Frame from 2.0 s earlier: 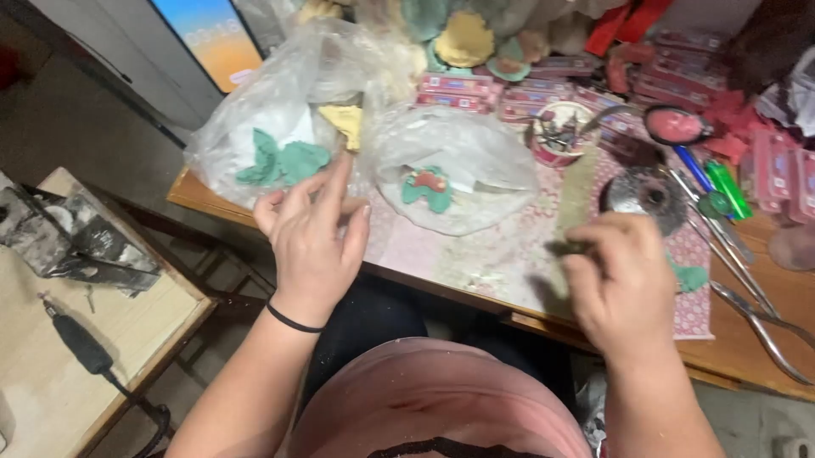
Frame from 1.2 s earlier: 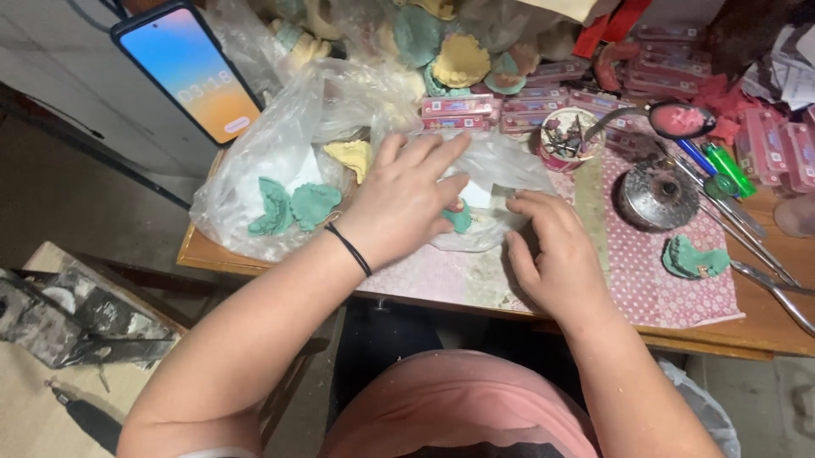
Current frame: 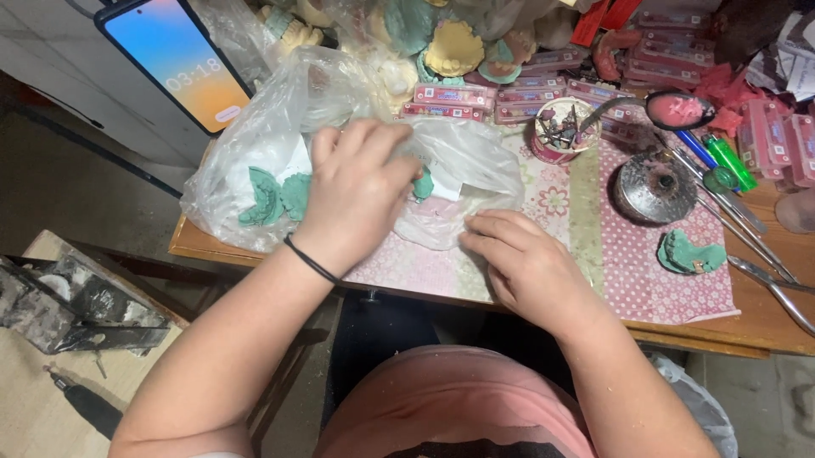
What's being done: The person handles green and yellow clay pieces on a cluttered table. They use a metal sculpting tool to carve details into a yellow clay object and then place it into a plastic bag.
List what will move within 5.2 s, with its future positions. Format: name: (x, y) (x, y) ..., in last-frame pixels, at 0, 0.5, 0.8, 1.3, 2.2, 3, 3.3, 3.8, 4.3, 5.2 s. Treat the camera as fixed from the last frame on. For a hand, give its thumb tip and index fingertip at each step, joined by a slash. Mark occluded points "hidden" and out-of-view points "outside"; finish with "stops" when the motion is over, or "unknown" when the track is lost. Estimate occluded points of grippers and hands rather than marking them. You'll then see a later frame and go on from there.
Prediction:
green dental cast with pink wax: (422, 183) (423, 176) (424, 171) (418, 160) (417, 180) (405, 179) stops
small translucent plastic bag: (456, 178) (453, 175) (453, 175) (450, 168) (449, 173) (433, 181) (434, 180) (430, 183) (453, 181) (425, 189)
left hand: (406, 185)/(413, 171) (447, 204)/(440, 217) (443, 208)/(436, 218) (437, 214)/(434, 212) (404, 195)/(408, 164) (404, 191)/(401, 167) stops
right hand: (490, 248)/(461, 241) (489, 250)/(468, 248) (471, 233)/(463, 226) (454, 217)/(455, 212) (444, 212)/(443, 208) (438, 223)/(442, 218) (440, 217)/(447, 210) (448, 214)/(445, 210) (459, 209)/(464, 208) (444, 218)/(443, 211)

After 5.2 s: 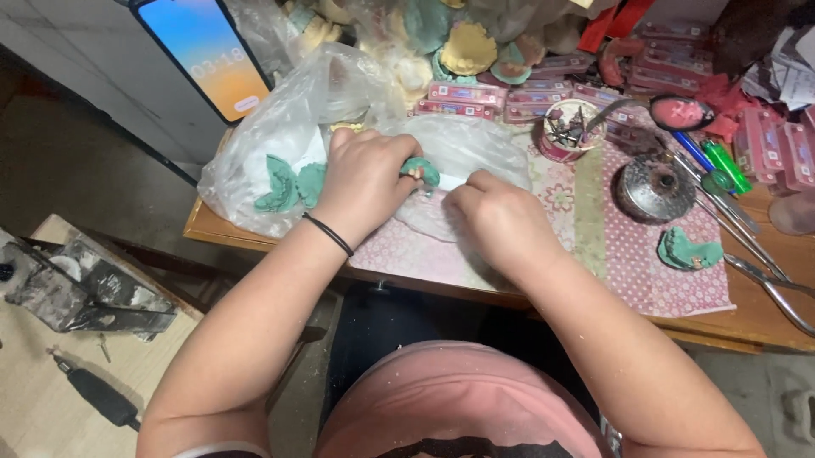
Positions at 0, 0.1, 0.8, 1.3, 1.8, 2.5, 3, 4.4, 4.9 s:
green dental cast with pink wax: (420, 172) (420, 170) (421, 176) (496, 198) (573, 195) (583, 229) stops
small translucent plastic bag: (453, 169) (450, 168) (500, 164) (500, 164) (500, 164) (500, 164) (485, 200) hidden hidden
left hand: (415, 183)/(415, 161) (414, 182)/(413, 161) (416, 183)/(417, 163) (482, 202)/(494, 187) (552, 200)/(569, 178) (542, 198)/(563, 168) (421, 186)/(439, 134) outside outside
right hand: (456, 210)/(455, 204) (456, 213)/(456, 209) (513, 196)/(521, 189) (572, 187)/(570, 182) (617, 206)/(616, 197) (613, 210)/(611, 202) (510, 174)/(515, 170) unknown

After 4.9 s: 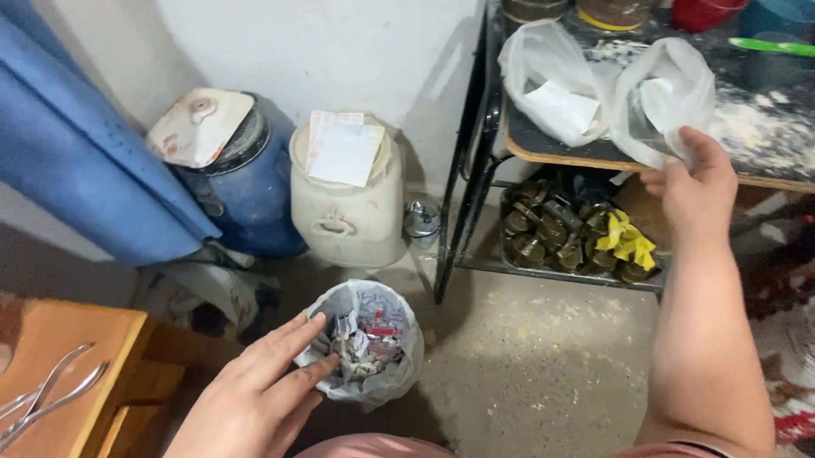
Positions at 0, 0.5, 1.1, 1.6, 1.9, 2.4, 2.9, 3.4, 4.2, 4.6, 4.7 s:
left hand: (325, 397)/(334, 360) outside/(260, 436) outside outside outside unknown
right hand: (673, 162)/(684, 132) (520, 229)/(503, 226) outside outside outside outside outside outside outside unknown

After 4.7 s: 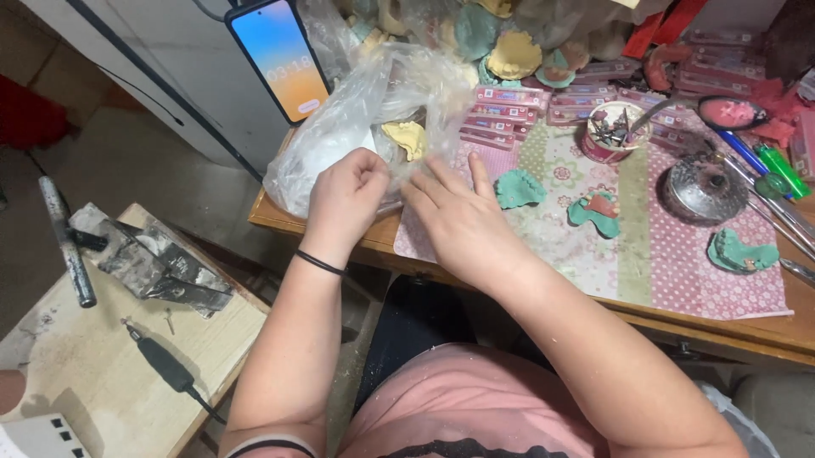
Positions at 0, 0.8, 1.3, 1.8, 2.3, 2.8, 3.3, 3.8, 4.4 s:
large clear plastic bag: (372, 131) (376, 151) (376, 151) (376, 151) (376, 151) (380, 146) (377, 140) (391, 146) (395, 144)
tan rubber band: hidden (548, 240) outside hidden hidden hidden hidden hidden hidden
left hand: (379, 174)/(385, 177) (528, 233)/(530, 239) outside (680, 370)/(699, 365) (328, 230)/(339, 203) (328, 224)/(343, 204) (345, 234)/(345, 223) (331, 175)/(331, 162) (322, 174)/(301, 134)
right hand: (434, 214)/(407, 189) (561, 247)/(552, 247) outside (747, 407)/(737, 395) (383, 241)/(362, 211) (377, 232)/(366, 230) (373, 232)/(356, 220) (378, 232)/(367, 221) (382, 234)/(367, 228)

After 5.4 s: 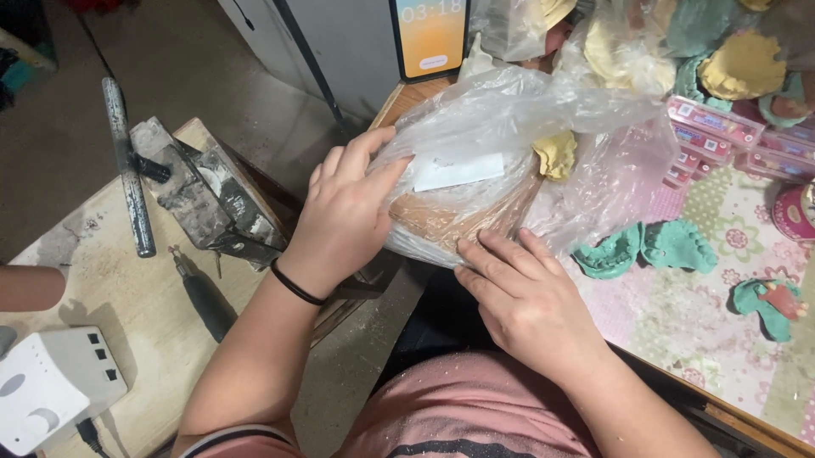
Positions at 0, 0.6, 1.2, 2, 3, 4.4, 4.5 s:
large clear plastic bag: (516, 165) (513, 167) (532, 165) (479, 163) (489, 175) (455, 155) (455, 155)
yellow dental cast: (555, 154) (555, 154) (550, 146) (494, 168) (482, 202) (683, 325) (696, 331)
white paper note: (458, 170) (456, 155) (468, 133) (388, 125) (403, 144) (445, 171) (445, 171)
left hand: (364, 208)/(404, 169) (400, 182)/(396, 137) (439, 153)/(431, 156) (354, 142)/(354, 146) (371, 164)/(375, 163) (688, 357)/(693, 292) (702, 361)/(707, 297)
right hand: (475, 290)/(459, 274) (516, 256)/(484, 245) (566, 181)/(566, 167) (524, 200)/(518, 189) (529, 227)/(514, 226) outside outside

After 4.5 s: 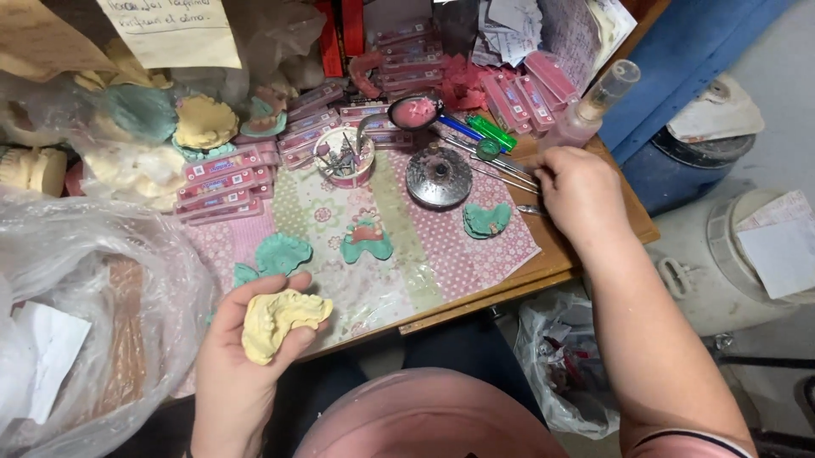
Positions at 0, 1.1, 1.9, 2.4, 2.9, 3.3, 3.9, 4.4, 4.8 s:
yellow dental cast: (281, 322) (305, 303) (292, 318) (263, 325) (268, 338) (271, 338) (221, 338) (202, 349) (159, 374)
metal sculpting tool: (512, 168) (531, 171) (521, 267) (507, 280) (409, 392) (395, 396) (426, 355) (393, 350) (285, 348)
left hand: (310, 333)/(282, 288) (334, 316)/(309, 259) (323, 324)/(302, 262) (291, 334)/(286, 288) (286, 345)/(279, 289) (292, 346)/(281, 291) (236, 347)/(217, 304) (220, 356)/(198, 317) (185, 376)/(164, 340)
right hand: (541, 174)/(533, 168) (557, 177)/(553, 167) (523, 260)/(516, 256) (464, 285)/(458, 277) (364, 388)/(368, 381) (354, 390)/(354, 387) (385, 336)/(398, 343) (353, 335)/(342, 316) (242, 333)/(265, 325)

